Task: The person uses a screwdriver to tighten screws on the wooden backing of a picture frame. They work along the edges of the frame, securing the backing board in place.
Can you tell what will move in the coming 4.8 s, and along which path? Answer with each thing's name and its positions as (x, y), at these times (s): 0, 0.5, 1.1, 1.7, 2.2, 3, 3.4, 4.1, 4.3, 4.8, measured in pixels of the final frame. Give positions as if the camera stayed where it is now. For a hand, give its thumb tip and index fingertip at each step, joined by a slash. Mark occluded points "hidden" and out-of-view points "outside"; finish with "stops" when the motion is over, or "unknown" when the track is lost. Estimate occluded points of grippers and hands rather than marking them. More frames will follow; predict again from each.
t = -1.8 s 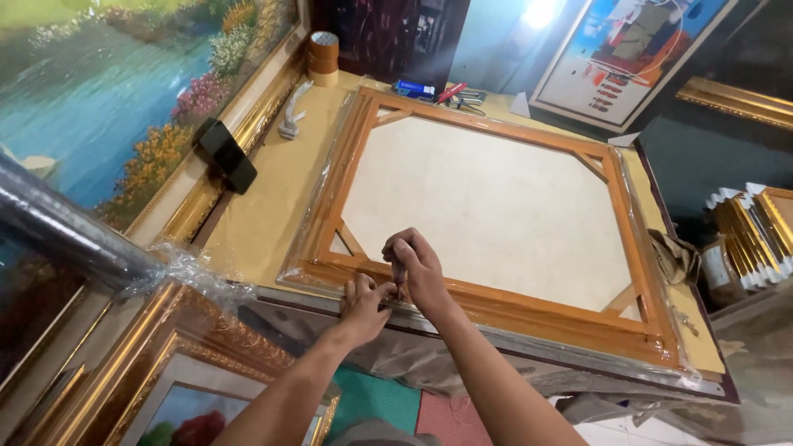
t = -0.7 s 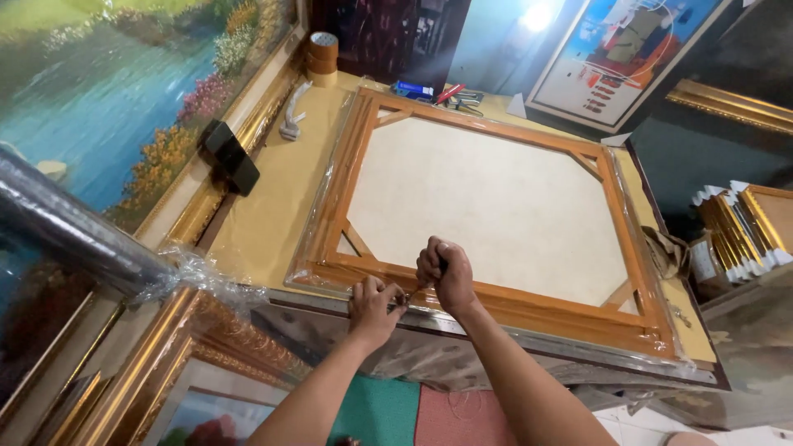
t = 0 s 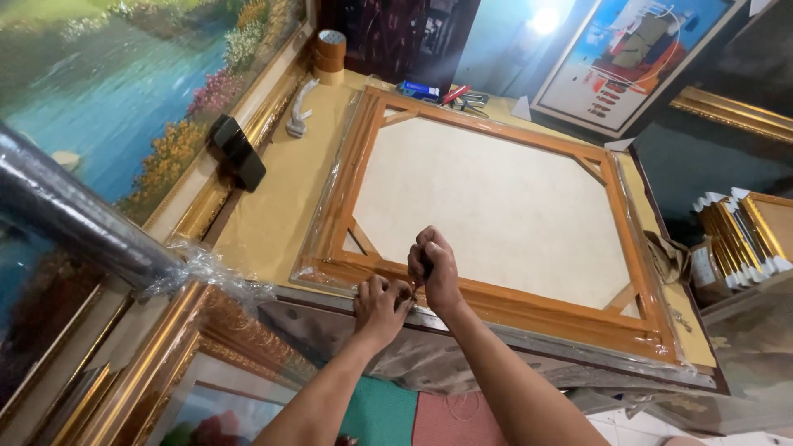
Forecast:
right hand: (428, 243)/(422, 248) (427, 240)/(423, 256) (437, 242)/(430, 261) (436, 243)/(426, 265) (442, 242)/(422, 250) (441, 263)/(432, 275) (429, 274)/(423, 267) (412, 290)/(395, 270) (420, 276)/(431, 268) (415, 305)/(393, 242)

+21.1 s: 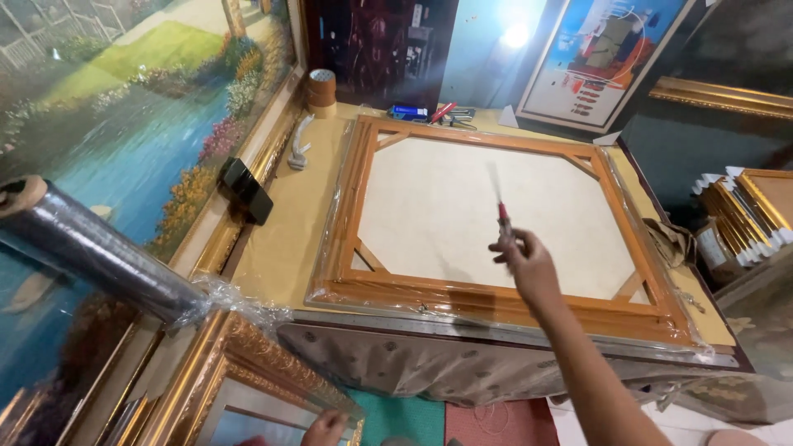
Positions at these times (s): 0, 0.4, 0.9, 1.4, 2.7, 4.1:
red-handled screwdriver: (503, 217) (444, 283) (428, 297) (448, 282) (775, 396) (757, 293)
right hand: (491, 245)/(496, 239) (427, 293)/(425, 293) (423, 310)/(418, 304) (433, 287)/(434, 292) (745, 375)/(743, 395) (739, 295)/(726, 303)

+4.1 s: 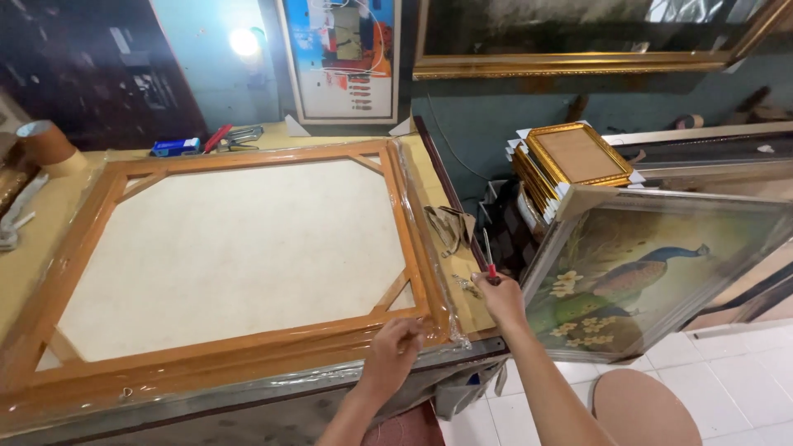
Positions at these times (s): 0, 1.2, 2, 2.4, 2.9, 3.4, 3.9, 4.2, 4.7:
red-handled screwdriver: (491, 269) (109, 376) (205, 347) (406, 334) (505, 277) (466, 252) (497, 246) (449, 283) (218, 368)
left hand: (422, 339)/(424, 332) outside/(93, 409) outside/(104, 394) (300, 406)/(288, 361) (459, 340)/(443, 300) (469, 339)/(442, 298) (469, 343)/(445, 299) (406, 331)/(410, 337) (171, 423)/(204, 425)
right hand: (474, 277)/(469, 286) (100, 397)/(121, 384) (179, 358)/(189, 356) (378, 332)/(386, 333) (487, 280)/(489, 285) (459, 260)/(468, 270) (482, 255)/(484, 256) (431, 291)/(430, 294) (211, 377)/(214, 375)

